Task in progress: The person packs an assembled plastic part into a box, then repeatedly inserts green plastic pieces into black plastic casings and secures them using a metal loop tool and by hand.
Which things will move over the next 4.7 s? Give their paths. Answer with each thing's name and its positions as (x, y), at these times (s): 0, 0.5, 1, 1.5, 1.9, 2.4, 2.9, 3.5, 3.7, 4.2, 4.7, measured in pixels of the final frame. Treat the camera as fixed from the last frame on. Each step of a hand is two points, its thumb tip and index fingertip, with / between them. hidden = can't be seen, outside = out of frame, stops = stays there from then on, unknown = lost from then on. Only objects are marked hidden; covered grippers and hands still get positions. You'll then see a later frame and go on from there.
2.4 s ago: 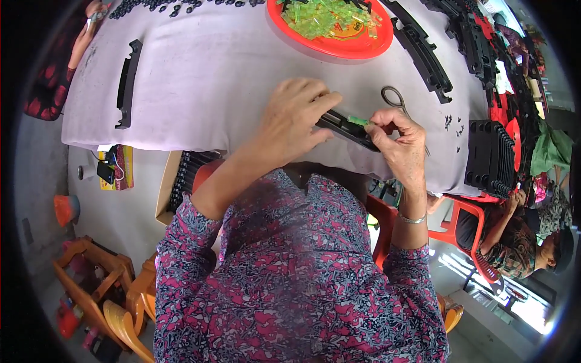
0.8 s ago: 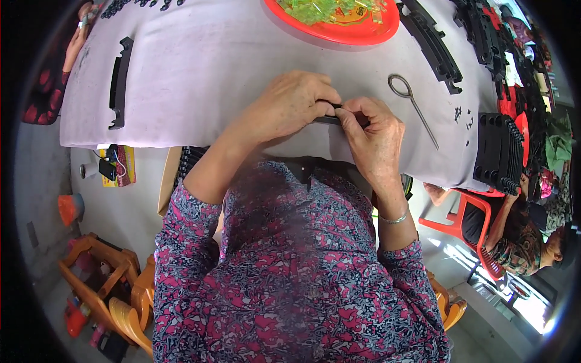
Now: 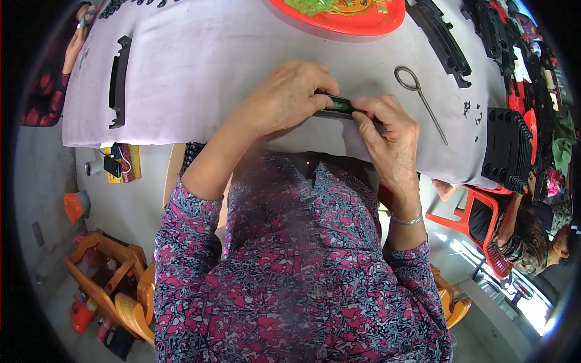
metal loop tool: (423, 98) (420, 91) (416, 93) (425, 105) (410, 105) (401, 104) (385, 106) (397, 109) stops
left hand: (328, 101)/(329, 93) (330, 98)/(332, 78) (336, 123)/(333, 99) (336, 124)/(334, 104) (337, 122)/(333, 98) (337, 124)/(333, 98) (331, 121)/(336, 84) (334, 121)/(336, 77) stops
right hand: (359, 117)/(357, 107) (410, 90)/(424, 79) (409, 86)/(410, 85) (480, 66)/(442, 104) (455, 63)/(418, 103) (449, 61)/(415, 103) (429, 50)/(399, 99) (432, 55)/(413, 104) (440, 60)/(416, 109) (431, 58)/(412, 108) (437, 58)/(414, 105)

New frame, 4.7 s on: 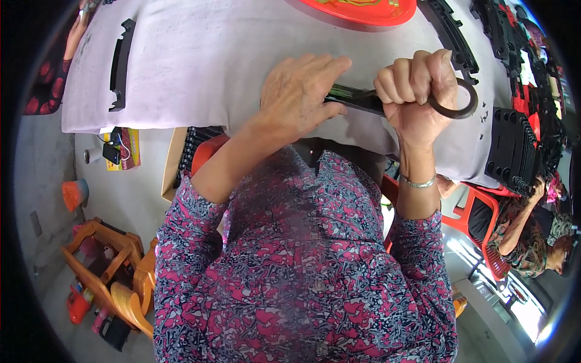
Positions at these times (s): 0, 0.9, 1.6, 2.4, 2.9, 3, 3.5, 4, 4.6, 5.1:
long black plastic casing: (339, 95) (342, 96) (349, 101) (343, 97) (343, 97) (343, 97) (343, 97) (343, 97) (345, 96) (340, 102)
metal loop tool: (418, 95) (445, 94) (430, 85) stops
small black plastic strip: hidden hidden hidden hidden outside outside (348, 61) (355, 71) (378, 89) (354, 99)
left hand: (341, 108)/(346, 64) (338, 108)/(346, 67) (338, 115)/(346, 87) (273, 25)/(266, 61) (276, 26)/(264, 63) (278, 26)/(268, 58) (334, 59)/(334, 48) (339, 76)/(336, 54) (333, 102)/(338, 68) (335, 116)/(336, 96)
right hand: (450, 50)/(425, 96) (494, 66)/(462, 100) (417, 74)/(421, 75) outside outside outside (361, 75)/(363, 63) (369, 78)/(371, 73) (396, 84)/(397, 94) (369, 96)/(372, 105)

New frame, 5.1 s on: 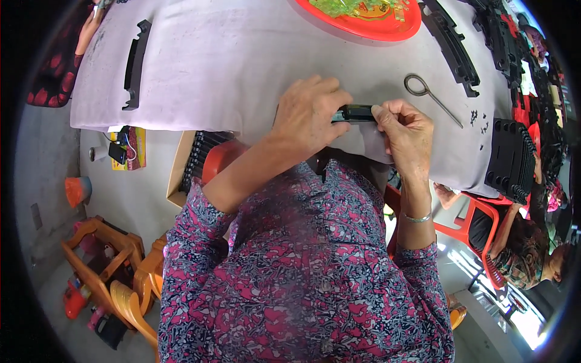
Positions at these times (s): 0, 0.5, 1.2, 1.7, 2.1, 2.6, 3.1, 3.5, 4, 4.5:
long black plastic casing: (348, 113) (346, 114) (347, 115) (354, 111) (353, 109) (353, 109) (350, 108) (349, 111) (348, 109) (340, 125)
small black plastic strip: (360, 111) (357, 112) (363, 111) (361, 112) (362, 109) (360, 110) (352, 110) (351, 114) (350, 119) (348, 125)
left hand: (342, 126)/(344, 107) (342, 127)/(344, 108) (339, 127)/(352, 109) (333, 129)/(345, 117) (332, 131)/(347, 114) (330, 132)/(345, 115) (332, 132)/(342, 117) (327, 136)/(345, 119) (328, 133)/(343, 118) (316, 136)/(325, 123)
right hand: (375, 108)/(377, 116) (374, 108)/(377, 115) (378, 105)/(382, 115) (375, 106)/(377, 110) (366, 122)/(377, 109) (363, 129)/(371, 107) (359, 129)/(356, 113) (356, 132)/(354, 117) (356, 130)/(353, 116) (394, 127)/(393, 115)

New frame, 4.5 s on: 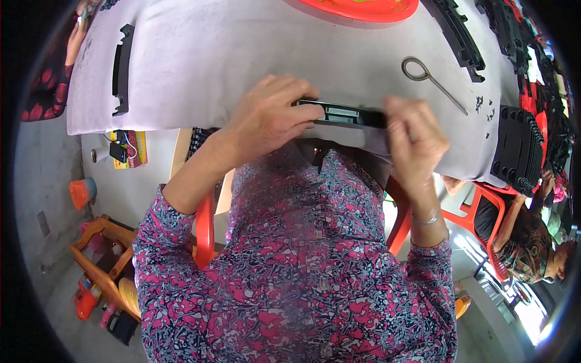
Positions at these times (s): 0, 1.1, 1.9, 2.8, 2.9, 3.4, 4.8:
long black plastic casing: (332, 113) (338, 115) (342, 112) stops
metal loop tool: (435, 83) (482, 104) (425, 121) (422, 114) (437, 123) (421, 108) (434, 108)
small black plastic strip: (341, 113) (358, 117) hidden hidden hidden hidden hidden
left hand: (308, 126)/(316, 112) (337, 126)/(349, 115) (340, 126)/(349, 116) (338, 126)/(347, 116) stops
right hand: (391, 115)/(389, 102) (504, 83)/(488, 92) (473, 77)/(427, 120) (468, 77)/(429, 114) (482, 80)/(440, 121) (454, 75)/(426, 106) (460, 82)/(432, 110)

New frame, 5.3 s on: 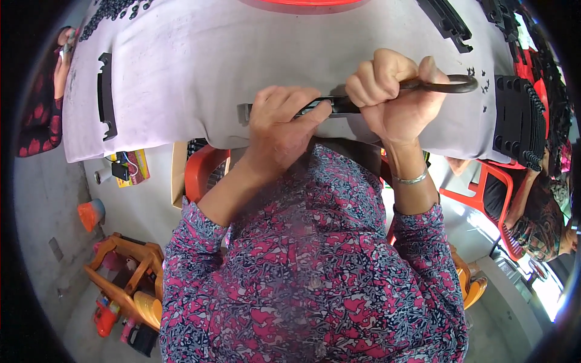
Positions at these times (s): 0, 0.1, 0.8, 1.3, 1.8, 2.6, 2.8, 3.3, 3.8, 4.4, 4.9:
long black plastic casing: (323, 103) (323, 104) (324, 104) (322, 106) (323, 104) (331, 103) (333, 104) (334, 103) (335, 105) (326, 103) (326, 103)
metal loop tool: (406, 87) (405, 87) (413, 94) (416, 95) (410, 102) (400, 104) (384, 115) (384, 115) (389, 100) (414, 93) (415, 94)
left hand: (314, 116)/(327, 106) (314, 118)/(326, 108) (316, 118)/(328, 108) (318, 122)/(330, 110) (317, 122)/(328, 109) (322, 122)/(330, 111) (322, 125)/(328, 111) (325, 123)/(329, 110) (324, 123)/(330, 111) (321, 120)/(329, 107) (319, 119)/(329, 108)
right hand: (442, 55)/(396, 92) (439, 56)/(396, 93) (447, 69)/(404, 98) (450, 71)/(407, 99) (450, 82)/(399, 107) (440, 86)/(389, 115) (405, 102)/(374, 122) (415, 107)/(375, 122) (410, 82)/(376, 106) (456, 68)/(408, 97) (451, 69)/(405, 98)

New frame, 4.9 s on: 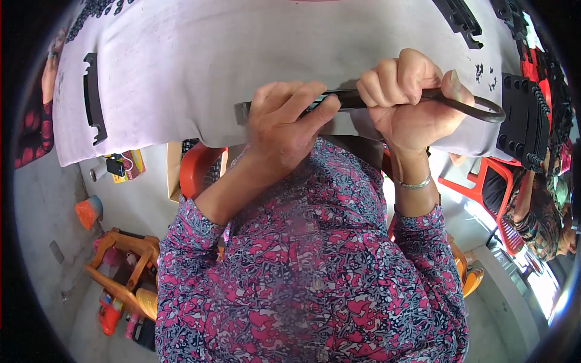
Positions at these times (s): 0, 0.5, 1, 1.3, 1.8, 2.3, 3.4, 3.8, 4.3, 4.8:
long black plastic casing: (329, 97) (331, 99) (326, 92) (333, 94) (326, 94) (324, 99) (316, 95) (321, 90) (327, 91) (332, 92)
metal loop tool: (427, 94) (427, 97) (424, 89) (444, 95) (481, 117) (483, 118) (431, 82) (425, 81) (426, 79) (424, 75)
left hand: (321, 114)/(332, 102) (318, 116)/(331, 104) (319, 106)/(330, 98) (325, 108)/(327, 91) (327, 97)/(349, 78) (306, 124)/(327, 111) (309, 110)/(312, 83) (312, 112)/(325, 96) (310, 115)/(326, 101) (315, 119)/(322, 107)
right hand: (468, 72)/(416, 98) (465, 80)/(417, 98) (465, 68)/(415, 85) (483, 73)/(439, 94) (530, 114)/(488, 119) (530, 114)/(491, 122) (471, 57)/(433, 83) (464, 55)/(427, 84) (461, 55)/(426, 85) (454, 49)/(427, 79)

